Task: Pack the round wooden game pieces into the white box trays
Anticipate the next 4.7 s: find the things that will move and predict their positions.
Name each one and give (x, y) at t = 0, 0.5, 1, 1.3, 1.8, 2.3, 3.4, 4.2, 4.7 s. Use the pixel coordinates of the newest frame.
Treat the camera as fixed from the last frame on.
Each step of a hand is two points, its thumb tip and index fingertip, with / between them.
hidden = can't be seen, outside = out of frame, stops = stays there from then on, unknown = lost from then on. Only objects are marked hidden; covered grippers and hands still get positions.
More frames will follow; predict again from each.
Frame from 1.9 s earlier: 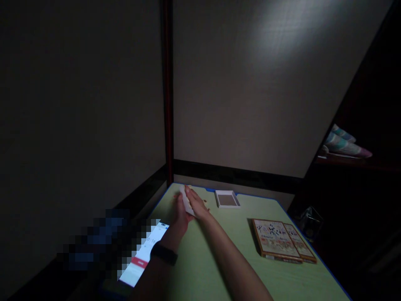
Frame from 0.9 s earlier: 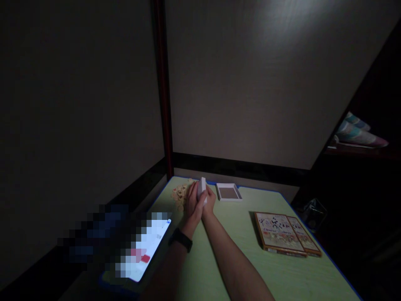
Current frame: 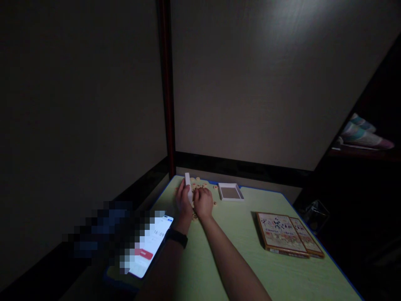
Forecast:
white box tray: (189, 189) (188, 186) (192, 186) (195, 186) (259, 197) (235, 187) (238, 192) stops
printed orange game box lid: (281, 234) (281, 234) (281, 234) (281, 234) (281, 234) (281, 234) (285, 228) (289, 225) (289, 225)
right hand: (198, 190)/(193, 193) (192, 198)/(187, 198) (197, 191)/(192, 190) (206, 190)/(205, 180) (270, 196)/(269, 196) (243, 188)/(243, 187) (268, 235)/(267, 217) (221, 210)/(214, 205) (209, 205)/(209, 194)

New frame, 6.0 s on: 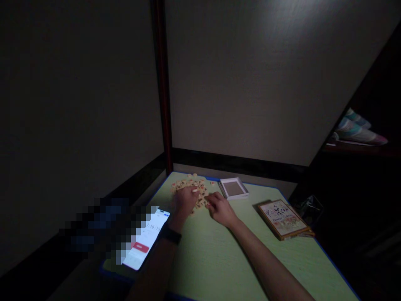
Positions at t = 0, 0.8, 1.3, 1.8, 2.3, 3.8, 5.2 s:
round wooden game piece: (195, 191) (202, 196) (203, 204) (203, 209) hidden hidden hidden
left hand: (196, 190)/(197, 189) (207, 198)/(205, 203) (204, 206)/(207, 207) (203, 214)/(206, 209) (190, 195)/(190, 197) (198, 201)/(200, 203) (178, 204)/(182, 204)
right hand: (207, 205)/(203, 200) (207, 200)/(203, 197) (214, 208)/(212, 209) (210, 209)/(209, 210) (206, 210)/(204, 210) (217, 201)/(211, 200) (193, 205)/(186, 204)

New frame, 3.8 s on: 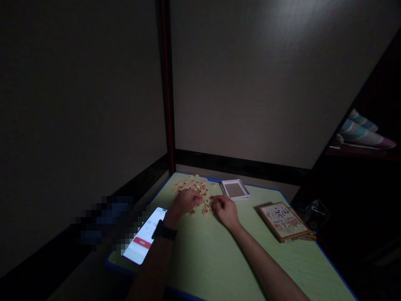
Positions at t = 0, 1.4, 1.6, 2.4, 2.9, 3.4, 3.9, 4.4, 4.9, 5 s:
round wooden game piece: hidden hidden hidden hidden (192, 196) (204, 220) (206, 218) hidden hidden hidden
left hand: (200, 202)/(202, 203) (180, 204)/(184, 204) (181, 201)/(184, 203) (176, 200)/(180, 202) (183, 216)/(188, 217) (189, 215)/(194, 213) (170, 200)/(173, 199) (179, 204)/(181, 197) (186, 200)/(189, 199) (183, 199)/(188, 197)
right hand: (218, 203)/(212, 201) (194, 206)/(188, 204) (195, 205)/(188, 202) (187, 205)/(185, 207) (195, 199)/(191, 200) (205, 223)/(203, 223) (209, 220)/(205, 220) stops

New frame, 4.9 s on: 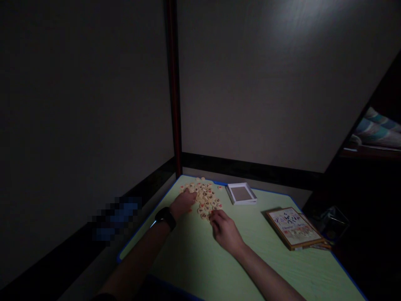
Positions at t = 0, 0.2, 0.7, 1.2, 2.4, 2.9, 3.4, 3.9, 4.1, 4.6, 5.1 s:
round wooden game piece: hidden hidden hidden hidden (217, 204) (221, 210) (228, 205) (225, 212) stops
round wooden game piece: hidden hidden hidden hidden (214, 197) (219, 200) (210, 198) (208, 195) (216, 203) (230, 207) (228, 210)
right hand: (214, 222)/(208, 222) (214, 222)/(208, 222) (214, 222)/(207, 222) (214, 222)/(207, 222) (219, 205)/(217, 199) (223, 203)/(220, 201) (228, 207)/(227, 206) (226, 214)/(222, 210) (221, 209)/(219, 202) (232, 208)/(228, 207) (229, 212)/(223, 208)

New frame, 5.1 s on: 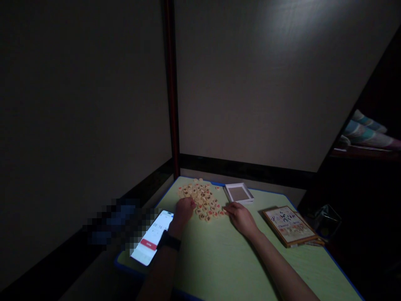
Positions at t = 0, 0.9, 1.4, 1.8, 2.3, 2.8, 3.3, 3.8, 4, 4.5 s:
round wooden game piece: hidden hidden hidden hidden hidden (196, 193) (204, 190) (223, 202) hidden hidden
left hand: (193, 205)/(194, 208) (196, 202)/(200, 198) (192, 202)/(197, 200) (195, 202)/(197, 200) (192, 201)/(195, 198) (196, 196)/(198, 191) (198, 190)/(199, 190) (189, 202)/(194, 204) (191, 202)/(195, 205) (201, 203)/(202, 200)
right hand: (227, 212)/(221, 209) (228, 209)/(223, 208) (228, 208)/(224, 208) (212, 201)/(211, 203) (203, 201)/(202, 202) (203, 201)/(199, 194) (202, 192)/(203, 189) (225, 202)/(220, 202) stops

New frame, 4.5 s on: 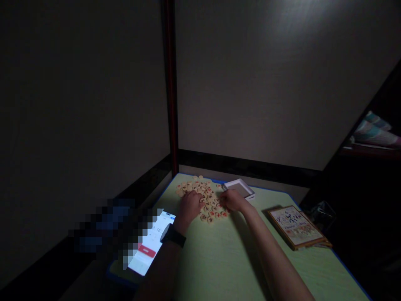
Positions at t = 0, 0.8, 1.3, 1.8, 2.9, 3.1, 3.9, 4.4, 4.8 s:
left hand: (202, 203)/(202, 199) (187, 201)/(190, 203) (188, 198)/(191, 201) (189, 198)/(192, 201) (196, 202)/(200, 201) (197, 201)/(201, 201) (213, 203)/(216, 200) (205, 194)/(207, 193) (190, 199)/(195, 195)
right hand: (226, 202)/(220, 203) (204, 202)/(201, 204) (200, 201)/(199, 203) (202, 202)/(195, 199) (211, 198)/(210, 198) (214, 195)/(211, 194) (219, 197)/(215, 198) stops

